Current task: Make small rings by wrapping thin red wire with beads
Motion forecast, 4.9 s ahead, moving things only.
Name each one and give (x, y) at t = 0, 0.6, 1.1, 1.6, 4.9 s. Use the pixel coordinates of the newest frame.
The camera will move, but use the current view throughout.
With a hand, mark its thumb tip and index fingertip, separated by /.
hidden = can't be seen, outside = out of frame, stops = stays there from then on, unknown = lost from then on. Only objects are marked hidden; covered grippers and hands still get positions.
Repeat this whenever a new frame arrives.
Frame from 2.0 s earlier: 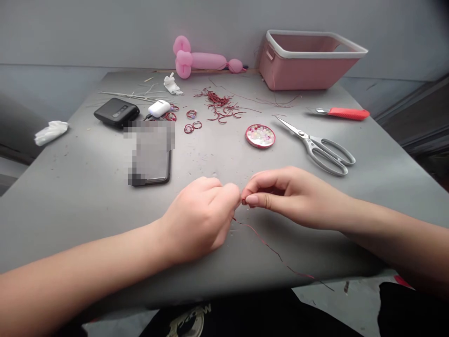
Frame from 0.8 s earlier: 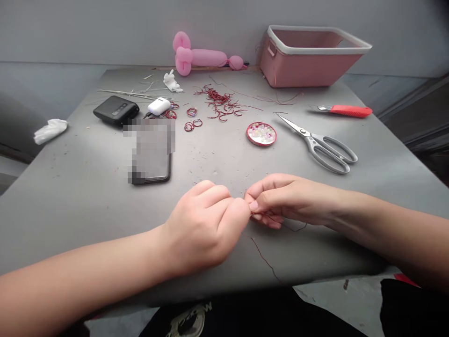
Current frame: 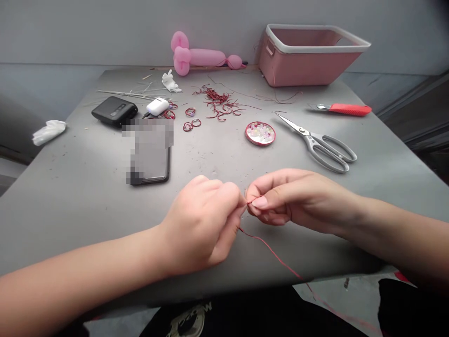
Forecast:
red wire ring with trailing wire: (247, 204) (244, 200) (247, 205) (244, 196) (230, 178)
left hand: (236, 204)/(237, 217) (238, 205)/(238, 215) (234, 212)/(234, 228) (242, 200)/(243, 201) (230, 175)/(235, 191)
right hand: (250, 207)/(255, 217) (265, 202)/(249, 212) (245, 204)/(263, 223) (253, 195)/(252, 203) (281, 175)/(279, 176)

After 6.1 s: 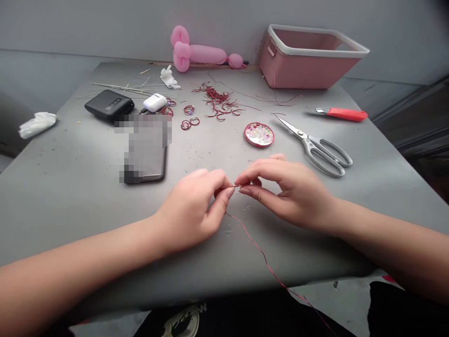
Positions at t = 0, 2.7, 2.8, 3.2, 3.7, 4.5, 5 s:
red wire ring with trailing wire: (234, 187) (230, 179) (230, 180) (232, 181) (233, 183) (232, 178) (228, 172)
gray-handled steel scissors: (314, 146) (359, 94) (346, 109) (288, 175) (287, 179) (283, 174) (303, 142)
left hand: (227, 191)/(224, 203) (233, 180)/(234, 185) (232, 179)/(233, 186) (232, 183)/(234, 185) (233, 183)/(244, 188) (231, 177)/(241, 184) (228, 171)/(234, 174)
right hand: (242, 185)/(239, 188) (336, 118)/(356, 117) unknown

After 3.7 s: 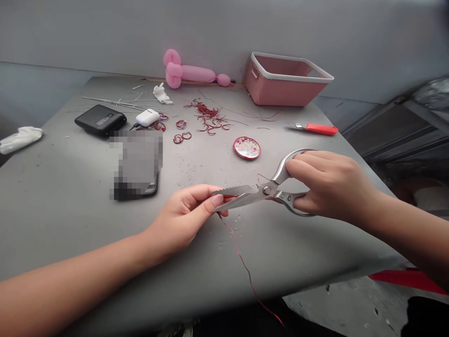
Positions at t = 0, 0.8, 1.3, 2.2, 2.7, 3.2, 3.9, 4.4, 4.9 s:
red wire ring with trailing wire: (224, 198) (223, 193) (220, 187) (219, 188) (223, 193) (221, 187) (218, 187) (223, 191) (219, 185)
gray-handled steel scissors: (274, 191) (270, 186) (284, 158) (303, 164) stops
left hand: (224, 198)/(235, 202) (222, 193)/(231, 199) (220, 186)/(225, 189) (226, 192)/(215, 195) (227, 197)/(217, 200) (227, 198)/(221, 193) (229, 199)/(239, 196) (224, 199)/(233, 207) (222, 193)/(227, 191)
right hand: (283, 185)/(289, 186) (283, 180)/(298, 185) (275, 170)/(311, 171) (220, 213)/(222, 184) (229, 207)/(225, 191) (238, 196)/(230, 195) (234, 199)/(229, 203) (236, 206)/(235, 210) (231, 204)/(234, 206)

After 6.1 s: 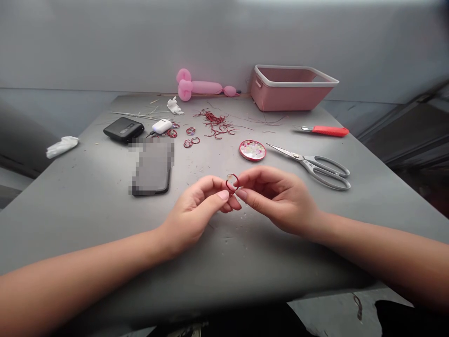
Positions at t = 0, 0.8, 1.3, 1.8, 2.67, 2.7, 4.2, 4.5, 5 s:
red wire ring with trailing wire: (232, 183) (234, 191) (235, 200) (241, 199) (238, 200) (238, 200) (233, 188) (234, 194) (233, 190)
left hand: (230, 190)/(233, 195) (235, 200)/(231, 207) (237, 201)/(227, 215) (237, 204)/(229, 217) (237, 206)/(230, 224) (237, 206)/(229, 224) (232, 193)/(226, 209) (233, 198)/(226, 215) (229, 198)/(229, 212)
right hand: (238, 193)/(234, 191) (237, 202)/(235, 197) (238, 201)/(241, 197) (243, 202)/(235, 193) (245, 196)/(238, 195) (244, 196)/(239, 198) (239, 198)/(236, 197) (236, 206)/(234, 203) (237, 204)/(234, 201)

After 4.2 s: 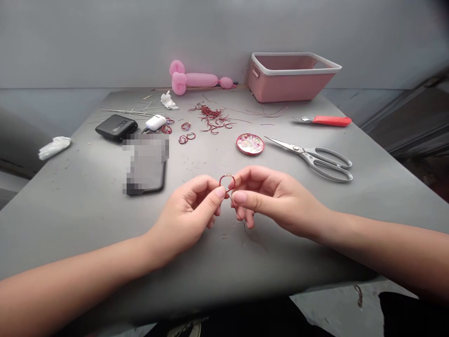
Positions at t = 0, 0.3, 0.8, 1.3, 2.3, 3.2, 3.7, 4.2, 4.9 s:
red wire ring with trailing wire: (227, 184) (228, 190) (227, 186) (236, 196) (229, 189) (234, 171) (233, 170) (233, 171) (230, 172)
left hand: (227, 190)/(220, 206) (228, 195)/(220, 213) (223, 195)/(224, 209) (233, 204)/(231, 222) (230, 195)/(223, 209) (235, 178)/(230, 191) (234, 176)/(226, 191) stops
right hand: (232, 195)/(231, 193) (230, 204)/(228, 200) (231, 201)/(228, 198) (246, 191)/(238, 204) (232, 187)/(236, 167) (235, 170)/(240, 161) (234, 166)/(240, 153) (235, 165)/(236, 153) (237, 175)/(232, 175)

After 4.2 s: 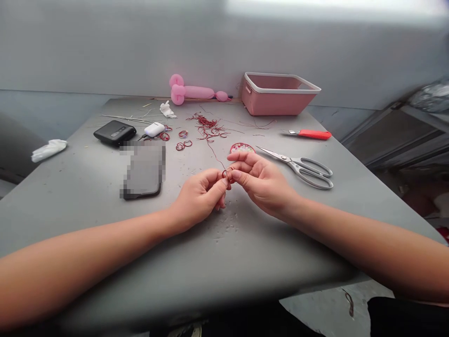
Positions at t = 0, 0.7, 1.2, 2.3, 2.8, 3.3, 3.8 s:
left hand: (227, 181)/(222, 195) (226, 182)/(221, 194) (226, 175)/(222, 188) (223, 173)/(218, 185) (224, 182)/(219, 189) (229, 175)/(228, 185) (232, 178)/(233, 178)
right hand: (228, 172)/(230, 161) (230, 180)/(226, 181) (231, 199)/(226, 200) (222, 189)/(228, 187) (247, 180)/(234, 192) (246, 171)/(234, 183) (245, 166)/(236, 177)

